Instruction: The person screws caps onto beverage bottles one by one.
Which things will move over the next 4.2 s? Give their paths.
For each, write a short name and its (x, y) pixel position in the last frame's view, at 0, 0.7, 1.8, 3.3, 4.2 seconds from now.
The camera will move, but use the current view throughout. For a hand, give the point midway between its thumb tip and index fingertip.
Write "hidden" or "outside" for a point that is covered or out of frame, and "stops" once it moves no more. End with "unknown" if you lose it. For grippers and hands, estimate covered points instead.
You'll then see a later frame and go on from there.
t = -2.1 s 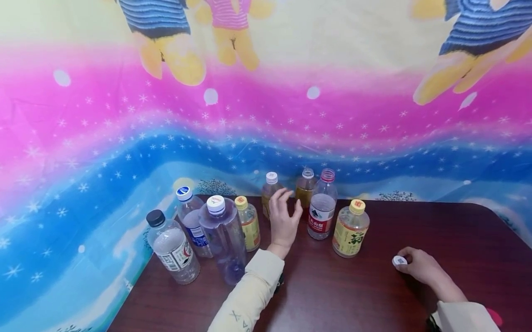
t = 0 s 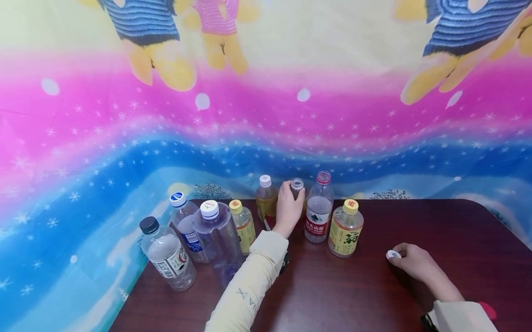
amber tea bottle with red and yellow label: (295, 206) (292, 232) (306, 268) stops
white bottle cap: (393, 255) (390, 227) (312, 233) (306, 237) (306, 238)
left hand: (302, 186) (296, 208) (315, 243) stops
right hand: (396, 257) (390, 227) (314, 232) (306, 238) (307, 238)

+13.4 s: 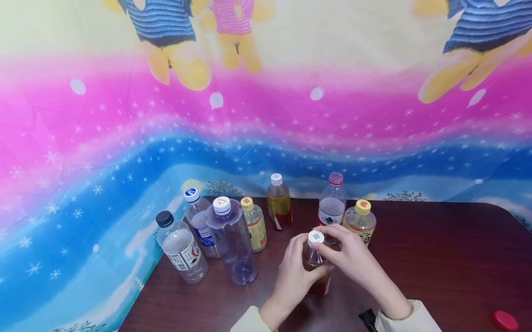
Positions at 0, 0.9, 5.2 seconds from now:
amber tea bottle with red and yellow label: (317, 268) (317, 266) (286, 228)
white bottle cap: (316, 238) (320, 237) (285, 202)
clear water bottle with red label: (332, 208) (332, 208) (328, 224)
red bottle cap: (505, 320) (505, 320) (479, 267)
left hand: (326, 249) (319, 255) (331, 213)
right hand: (316, 238) (325, 237) (480, 266)

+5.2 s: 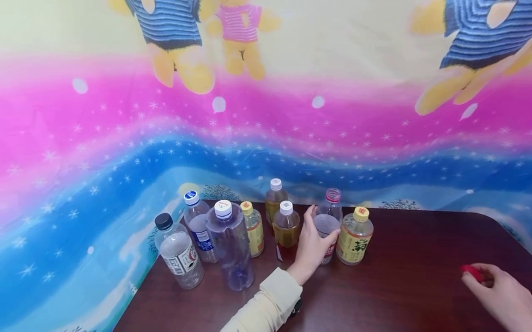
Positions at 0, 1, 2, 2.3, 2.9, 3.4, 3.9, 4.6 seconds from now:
clear water bottle with red label: (327, 229) (326, 264) (323, 264) (323, 264) (323, 264) (323, 263) (323, 263) hidden
red bottle cap: (472, 273) (354, 223) (328, 228) (328, 228) (329, 230) (328, 229) (328, 228) hidden
left hand: (330, 218) (330, 256) stops
right hand: (473, 272) (355, 222) (327, 229) (325, 228) (330, 230) (328, 229) (326, 228) unknown

